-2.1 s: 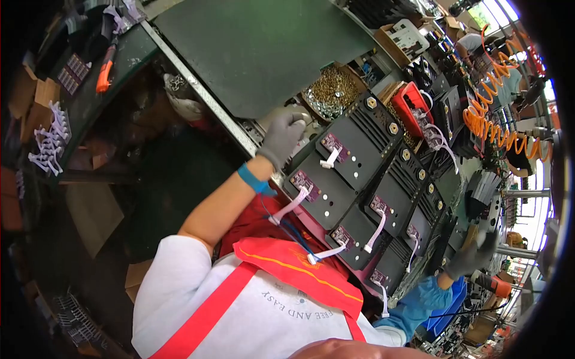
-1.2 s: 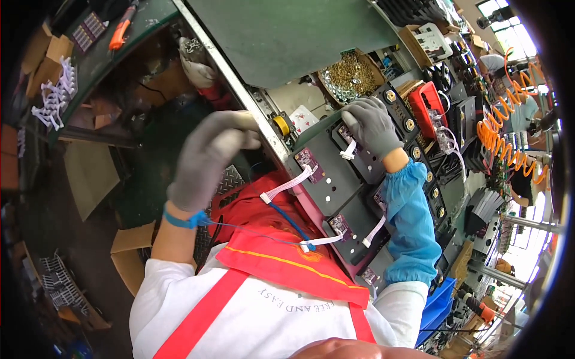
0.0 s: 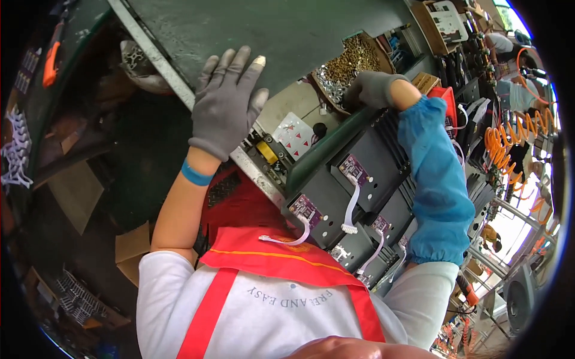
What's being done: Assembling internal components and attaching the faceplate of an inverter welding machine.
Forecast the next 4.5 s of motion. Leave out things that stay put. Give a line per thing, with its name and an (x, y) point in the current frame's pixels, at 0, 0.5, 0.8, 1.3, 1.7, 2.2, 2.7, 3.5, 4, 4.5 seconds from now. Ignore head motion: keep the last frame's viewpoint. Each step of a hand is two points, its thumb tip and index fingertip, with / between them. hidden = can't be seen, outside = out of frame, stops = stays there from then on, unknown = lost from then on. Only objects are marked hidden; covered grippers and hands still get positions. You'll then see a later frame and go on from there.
small black potentiometer with wire: hidden hidden hidden hidden hidden hidden (313, 105) (348, 119) (372, 160) (349, 192)
left hand: (263, 88)/(259, 58) (261, 87)/(256, 59) (261, 89)/(254, 60) (261, 87)/(250, 57) (254, 87)/(261, 52) (299, 83)/(295, 71) (327, 110)/(329, 93) (354, 144)/(362, 121) (365, 176)/(370, 173) (354, 205)/(356, 194)
right hand: (361, 95)/(353, 95) (370, 91)/(379, 88) (352, 112)/(365, 95) (355, 79)/(356, 67) (362, 81)/(359, 74) (332, 67)/(330, 58) (364, 115)/(362, 92) (395, 161)/(406, 136) (385, 188)/(392, 164) (362, 210)/(361, 175)

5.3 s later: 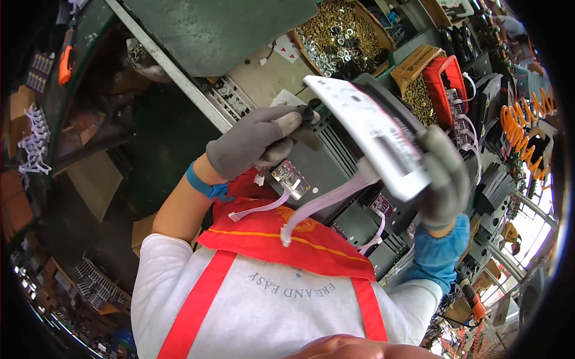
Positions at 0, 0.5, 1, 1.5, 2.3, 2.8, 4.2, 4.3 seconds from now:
black welder faceplate with white label: (377, 130) (338, 137) (337, 141) (340, 151) (344, 146) (346, 145) (346, 135) (349, 137)
small black potentiometer with wire: (305, 115) (318, 122) (316, 124) (322, 127) (334, 144) (335, 143) (313, 126) (316, 128)
left hand: (294, 121)/(308, 130) (284, 123)/(302, 139) (312, 123)/(315, 124) (316, 132)/(319, 131) (326, 150)/(329, 144) (328, 150)/(331, 145) (299, 127)/(303, 120) (300, 130)/(304, 122)
right hand: (414, 164)/(421, 145) (360, 162)/(362, 135) (328, 56)/(322, 51) (344, 105)/(341, 103) (344, 160)/(337, 133) (346, 156)/(340, 132) unknown

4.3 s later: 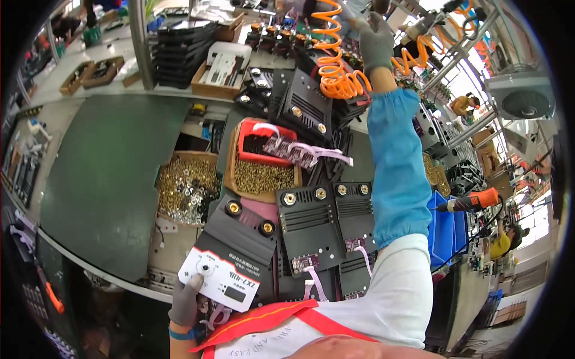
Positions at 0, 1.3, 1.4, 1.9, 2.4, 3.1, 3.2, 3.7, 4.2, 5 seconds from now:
black welder faceplate with white label: (230, 253) (234, 265) (232, 270) (232, 270) (117, 271) (100, 238) (100, 238) (76, 221) (74, 240) (74, 240)
black welder faceplate with white label: (277, 271) (277, 271) (277, 271) (277, 271) (277, 271) (277, 271) (277, 271) (223, 281) (227, 282) (221, 287)
gray pneumatic screwdriver: (350, 16) (282, 179) (291, 209) (277, 240) (353, 136) (328, 175) (304, 175) stops
small black potentiometer with wire: (206, 267) (218, 267) (219, 267) (157, 281) (95, 287) (110, 226) (110, 226) (76, 189) hidden hidden
left hand: (197, 276)/(201, 268) (209, 282)/(217, 279) (214, 280)/(222, 279) (217, 279)/(226, 278) (101, 290)/(115, 282) (88, 253)/(77, 237) (94, 257)/(88, 244) (95, 218)/(90, 219) (154, 231)/(145, 218) (182, 234)/(169, 227)
right hand: (354, 21)/(365, 15) (238, 238)/(217, 161) (230, 244)/(223, 174) (251, 254)/(231, 227) (326, 165)/(326, 151) (329, 191)/(332, 164) (304, 192)/(302, 167) (221, 241)/(203, 243) (239, 243)/(227, 235) (190, 203)/(185, 195)

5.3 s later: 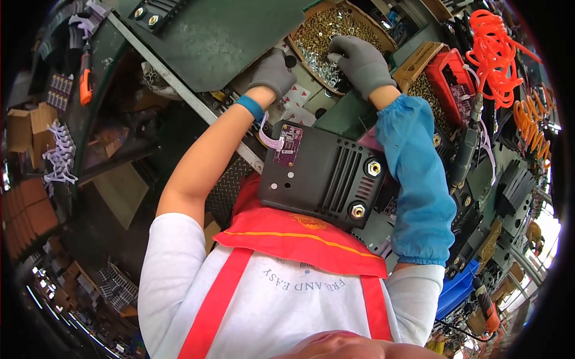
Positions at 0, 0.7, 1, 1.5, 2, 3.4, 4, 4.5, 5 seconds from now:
black welder faceplate with white label: (322, 174) (322, 174) (322, 174) (322, 174) (322, 174) (327, 156) (317, 167) (317, 164) (321, 168)
small black potentiometer with wire: (290, 61) (291, 38) (323, 100) (313, 165) (307, 186) (297, 135) (297, 159) (295, 155) (302, 151)
left hand: (288, 71)/(279, 60) (302, 58)/(301, 30) (328, 119)/(329, 92) (319, 191)/(323, 164) (306, 202)/(317, 180) (271, 147)/(284, 152) (254, 171)/(277, 165) (286, 157)/(297, 164) (285, 144)/(298, 159)
right hand: (333, 56)/(336, 49) (367, 95)/(361, 82) (343, 114)/(336, 101) (329, 172)/(322, 163) (319, 191)/(314, 175) (342, 195)/(331, 188) (341, 105)/(333, 89) (331, 61)/(327, 55) (312, 154)/(304, 140)

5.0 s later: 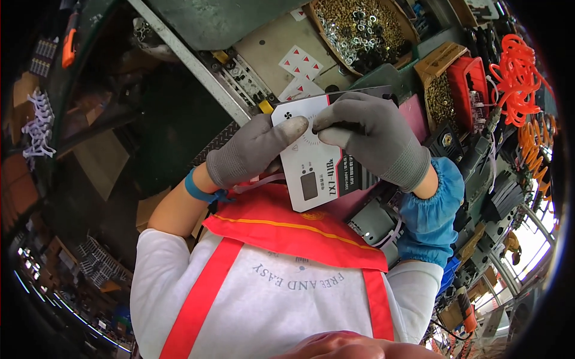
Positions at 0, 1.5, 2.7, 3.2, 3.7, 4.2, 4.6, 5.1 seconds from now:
black welder faceplate with white label: (334, 151) (344, 148) (351, 158) outside outside outside outside outside
gray pneumatic screwdriver: (476, 154) (472, 166) (475, 209) (525, 204) (474, 172) (465, 158) (465, 159) (476, 163)
small black potentiometer with wire: (315, 129) (331, 133) hidden hidden hidden hidden hidden hidden
left hand: (300, 120)/(307, 137) (316, 127)/(321, 134) (332, 133)/(331, 152) (183, 3)/outside (256, 25)/(299, 2) outside (273, 50)/(270, 23) (274, 62)/(273, 57)
right hand: (329, 135)/(322, 119) (444, 145)/(468, 133) (481, 213)/(504, 155) (503, 186)/(523, 175) (460, 170)/(480, 165) (453, 158)/(478, 150) (451, 162)/(479, 155) (471, 150)/(490, 134)

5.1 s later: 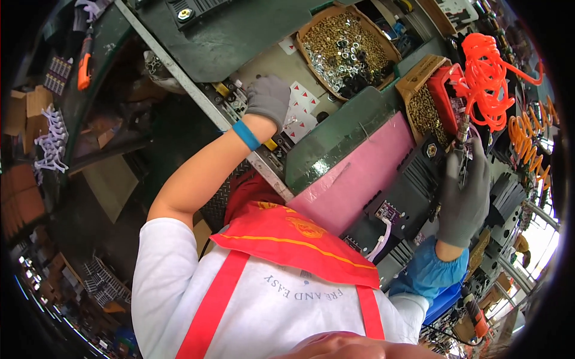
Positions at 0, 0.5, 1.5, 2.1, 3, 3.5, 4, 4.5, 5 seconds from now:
black welder faceplate with white label: (410, 184) (410, 184) (410, 184) (410, 184) (411, 216) (420, 122) (334, 161) stops
small black potentiometer with wire: hidden (291, 100) (343, 105) (350, 157) (313, 146) (317, 141) (311, 142) (304, 149) (306, 150)
left hand: (272, 94)/(271, 89) (280, 100)/(283, 88) (349, 128)/(349, 95) (342, 176)/(348, 176) (311, 156)/(320, 150) (312, 146)/(323, 142) (301, 154)/(313, 142) (293, 155)/(299, 162) (301, 150)/(305, 159)
right hand: (455, 155)/(472, 136) (334, 59)/(331, 53) (357, 120)/(354, 108) (358, 168)/(355, 146) (414, 196)/(407, 193) (454, 144)/(464, 130) (335, 205)/(329, 200) (341, 80)/(338, 64) (323, 57)/(323, 53)

